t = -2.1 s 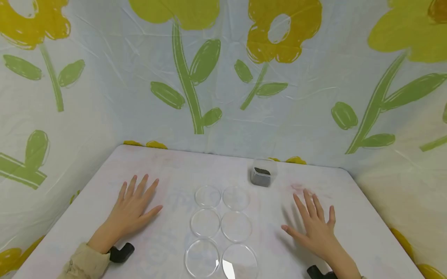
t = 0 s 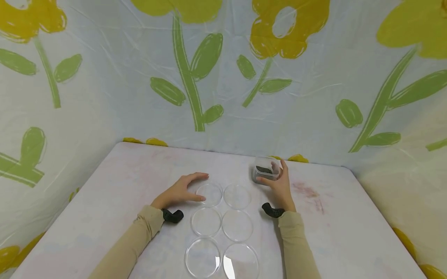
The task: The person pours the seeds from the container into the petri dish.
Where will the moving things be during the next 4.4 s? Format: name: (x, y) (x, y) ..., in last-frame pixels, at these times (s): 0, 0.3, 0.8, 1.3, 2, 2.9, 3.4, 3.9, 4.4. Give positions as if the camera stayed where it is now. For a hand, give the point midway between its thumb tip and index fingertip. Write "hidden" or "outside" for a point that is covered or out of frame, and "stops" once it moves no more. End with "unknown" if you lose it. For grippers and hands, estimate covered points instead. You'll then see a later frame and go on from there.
clear plastic seed container: (264, 171) (264, 171) (264, 171) (265, 169) (262, 163) (249, 161) (246, 159) (240, 163) (235, 167)
right hand: (278, 168) (278, 169) (274, 170) (275, 168) (270, 164) (259, 162) (255, 160) (249, 163) (241, 166)

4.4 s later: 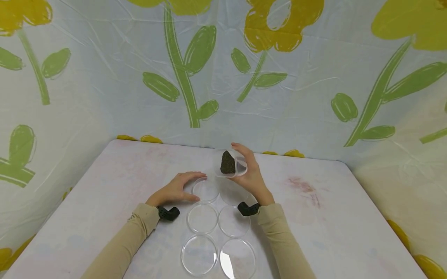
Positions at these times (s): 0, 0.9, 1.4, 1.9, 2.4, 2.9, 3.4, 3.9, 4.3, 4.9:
clear plastic seed container: (230, 163) (222, 168) (222, 169) (221, 169) (220, 170) stops
right hand: (237, 162) (232, 166) (231, 167) stops

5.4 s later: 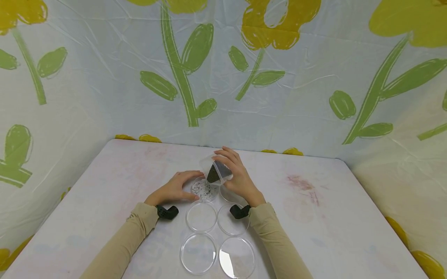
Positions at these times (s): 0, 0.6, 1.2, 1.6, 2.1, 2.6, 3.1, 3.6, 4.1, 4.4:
clear plastic seed container: (216, 170) (217, 169) (217, 169) (217, 169) (220, 167) (231, 161) (249, 157) (258, 160) (259, 164) (260, 165)
right hand: (229, 168) (230, 167) (230, 167) (231, 166) (231, 164) (241, 160) (259, 156) (268, 157) (270, 161) (271, 162)

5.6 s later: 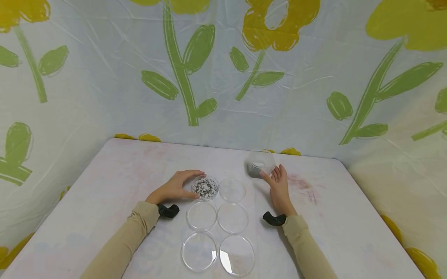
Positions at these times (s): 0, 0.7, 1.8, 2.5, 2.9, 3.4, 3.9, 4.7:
right hand: (279, 169) (258, 186) (243, 189) (243, 188) (243, 188) (244, 186) (243, 183) (240, 179)

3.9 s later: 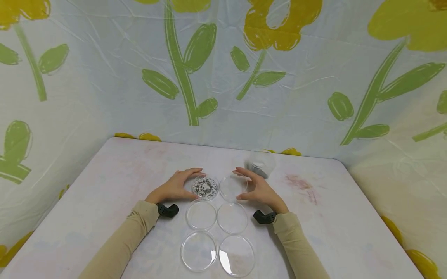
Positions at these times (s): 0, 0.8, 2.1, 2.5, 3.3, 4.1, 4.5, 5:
clear petri dish lid: (233, 186) (231, 182) (224, 177) (219, 176) (207, 179) (203, 182) (203, 183) (205, 186)
right hand: (244, 183) (240, 179) (230, 174) (225, 173) (209, 177) (206, 183) (206, 186) (210, 178)

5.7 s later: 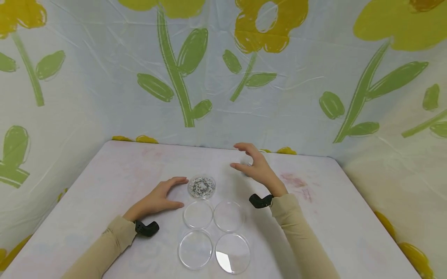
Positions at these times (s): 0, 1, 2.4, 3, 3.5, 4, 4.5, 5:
clear plastic seed container: (254, 164) (254, 164) (255, 164) (254, 165) (254, 164) (248, 163) (238, 163) (229, 168)
left hand: (193, 192) (194, 210) (199, 212) stops
right hand: (241, 156) (278, 157) (269, 164) (265, 167) (264, 163) (258, 163) (249, 164) (240, 169)

